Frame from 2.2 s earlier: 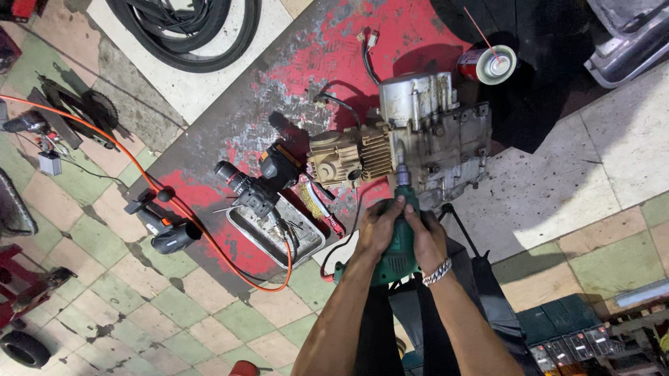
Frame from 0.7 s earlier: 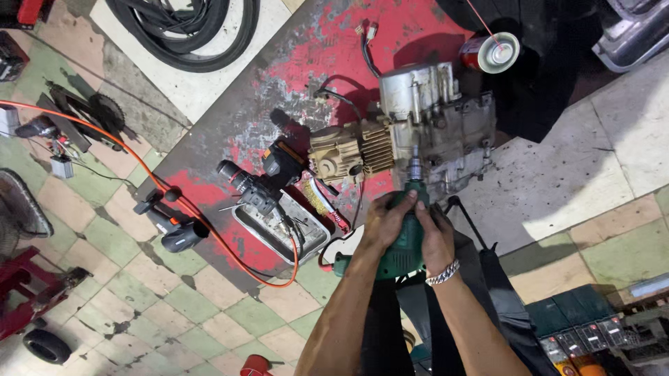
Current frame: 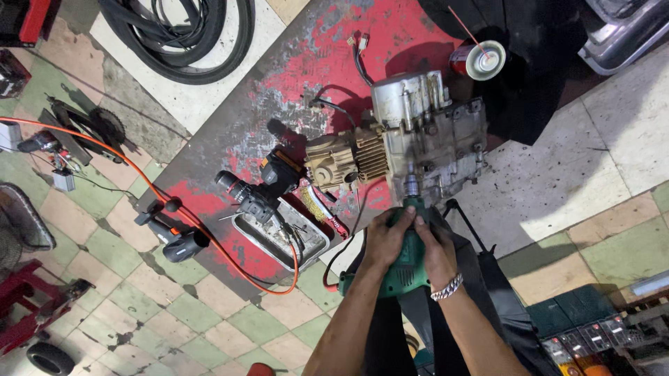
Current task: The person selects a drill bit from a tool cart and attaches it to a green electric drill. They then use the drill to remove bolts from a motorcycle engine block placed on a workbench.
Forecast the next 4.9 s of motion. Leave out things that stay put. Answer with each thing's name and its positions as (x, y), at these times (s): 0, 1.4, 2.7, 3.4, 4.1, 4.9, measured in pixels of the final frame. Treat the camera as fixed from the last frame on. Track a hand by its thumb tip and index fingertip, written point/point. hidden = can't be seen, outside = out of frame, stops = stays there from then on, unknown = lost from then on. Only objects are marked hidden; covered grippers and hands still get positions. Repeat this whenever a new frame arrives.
green corded electric drill: (407, 257) (404, 245) (423, 250) (418, 261) (425, 257) (438, 256)
left hand: (410, 208)/(409, 211) (416, 191)/(413, 207) (421, 192)/(420, 195) (421, 204)/(419, 211) (441, 201)/(432, 204) (442, 196)/(434, 199)
right hand: (419, 218)/(411, 214) (423, 209)/(403, 216) (430, 214)/(423, 215) (431, 224)/(432, 221) (444, 221)/(434, 222) (452, 220)/(440, 221)

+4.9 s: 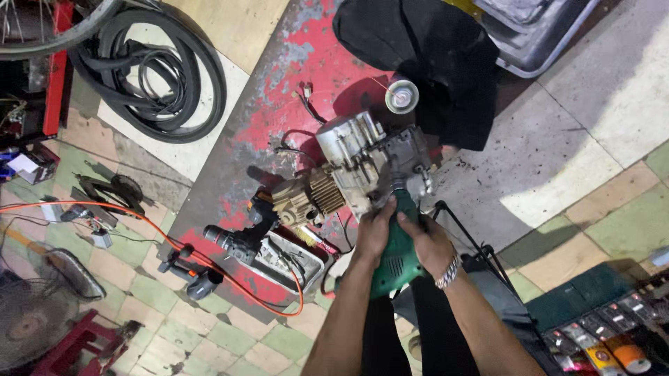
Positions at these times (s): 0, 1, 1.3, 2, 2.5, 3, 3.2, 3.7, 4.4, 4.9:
green corded electric drill: (397, 251) (349, 217) (352, 217) (371, 225) (369, 227) (354, 231) (362, 235) (353, 254) (361, 232) (357, 175)
left hand: (390, 197)/(392, 199) (345, 168)/(352, 174) (347, 168)/(351, 173) (358, 171)/(359, 171) (350, 175)/(353, 181) (336, 185)/(343, 184) (343, 189)/(347, 187) (326, 209)/(339, 210) (323, 202)/(346, 195) (315, 172)/(341, 161)
right hand: (400, 217)/(399, 218) (352, 181)/(357, 196) (352, 183)/(353, 189) (369, 186)/(371, 192) (362, 193)/(371, 194) (346, 197)/(364, 194) (349, 200)/(367, 200) (337, 223)/(358, 216) (330, 228)/(348, 193) (322, 170)/(340, 154)

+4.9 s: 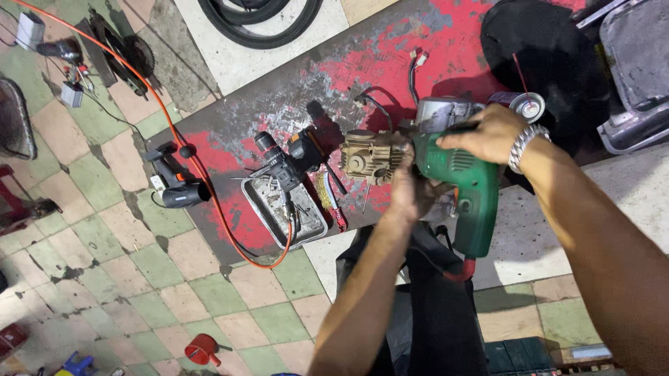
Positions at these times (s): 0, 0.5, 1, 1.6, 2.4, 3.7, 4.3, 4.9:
green corded electric drill: (460, 169) (444, 123) (434, 105) (436, 222) (435, 239) (418, 230) (396, 251) (382, 251)
left hand: (408, 147)/(437, 148) (405, 146)/(400, 92) (418, 145)/(416, 90) (416, 208)/(422, 170) (422, 237)/(422, 193) (401, 178)/(410, 186) (395, 193)/(397, 195) (397, 202)/(389, 201)
right hand: (441, 147)/(454, 141) (411, 98)/(437, 87) (413, 81)/(425, 84) (413, 207)/(425, 187) (417, 233)/(435, 204) (422, 228)/(438, 210) (405, 246)/(415, 223) (388, 240)/(392, 236)

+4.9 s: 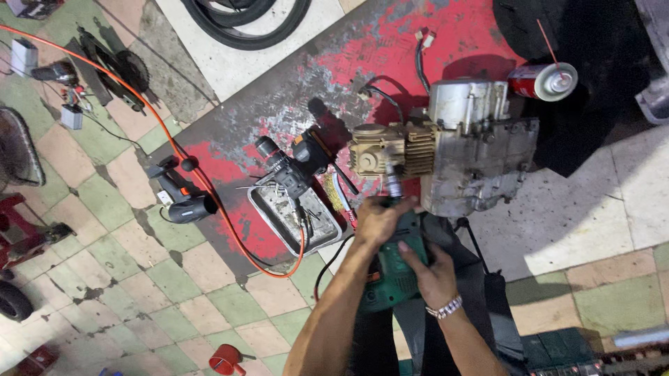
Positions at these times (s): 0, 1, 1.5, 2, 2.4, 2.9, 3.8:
green corded electric drill: (399, 257) (394, 259) (397, 257) (398, 252) (399, 258) (390, 253) (381, 271)
left hand: (410, 203)/(400, 201) (411, 201)/(396, 212) (414, 199)/(396, 210) (415, 194)/(399, 206) (420, 199)/(398, 212) (408, 194)/(394, 206) (392, 218)/(385, 226)
right hand: (405, 246)/(408, 239) (402, 245)/(403, 239) (404, 239)/(404, 237) (405, 236)/(405, 236) (408, 240)/(409, 237) (397, 238)/(399, 233) (383, 261)/(387, 255)

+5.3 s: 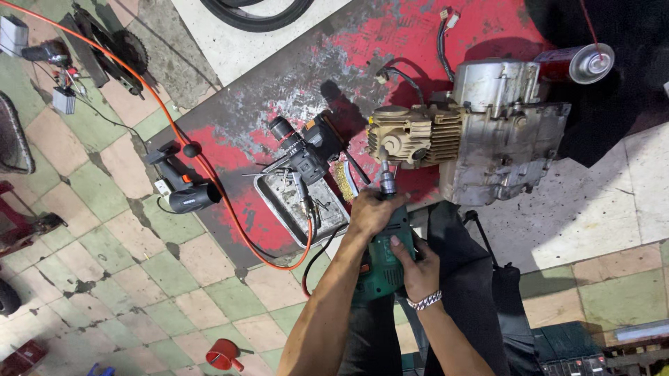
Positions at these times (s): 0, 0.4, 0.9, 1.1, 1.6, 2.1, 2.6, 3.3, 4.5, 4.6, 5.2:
green corded electric drill: (386, 254) (384, 251) (398, 257) (403, 259) (411, 262) (412, 262) (443, 216) (484, 183) (498, 158) (497, 156) (465, 161)
left hand: (405, 198)/(390, 207) (408, 196)/(393, 206) (417, 198)/(397, 206) (423, 197)/(401, 207) (428, 200)/(415, 206) (419, 196)/(411, 200) (421, 147)/(429, 154) (443, 116)/(451, 117) (441, 99)/(452, 100) (442, 99)/(451, 102) (417, 100)/(429, 98)
right hand: (394, 242)/(397, 236) (393, 239)/(394, 233) (405, 243)/(408, 234) (412, 244)/(414, 236) (419, 247)/(421, 239) (415, 247)/(423, 238) (441, 213)/(458, 187) (459, 152)/(470, 141) (481, 121)/(494, 119) (483, 121)/(493, 121) (446, 134)/(462, 118)

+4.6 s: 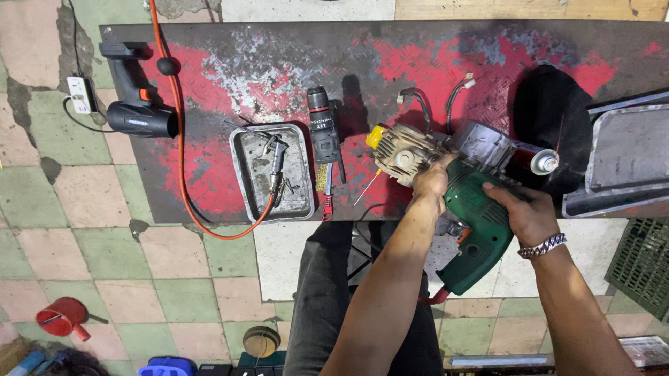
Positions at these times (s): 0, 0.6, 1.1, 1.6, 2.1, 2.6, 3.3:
green corded electric drill: (479, 216) (459, 211) (472, 222) (491, 206) (487, 207) (468, 220) (454, 210)
left hand: (454, 154)/(453, 159) (438, 146)/(442, 148) (452, 161)/(462, 166) (459, 145)/(462, 151) (456, 147)/(452, 152) (436, 160)/(446, 162) (440, 150)/(454, 161)
right hand: (490, 188)/(489, 190) (466, 187)/(474, 179) (468, 202)/(485, 187) (496, 179)/(501, 174) (493, 181)/(495, 176) (462, 196)/(475, 186) (456, 197)/(472, 186)

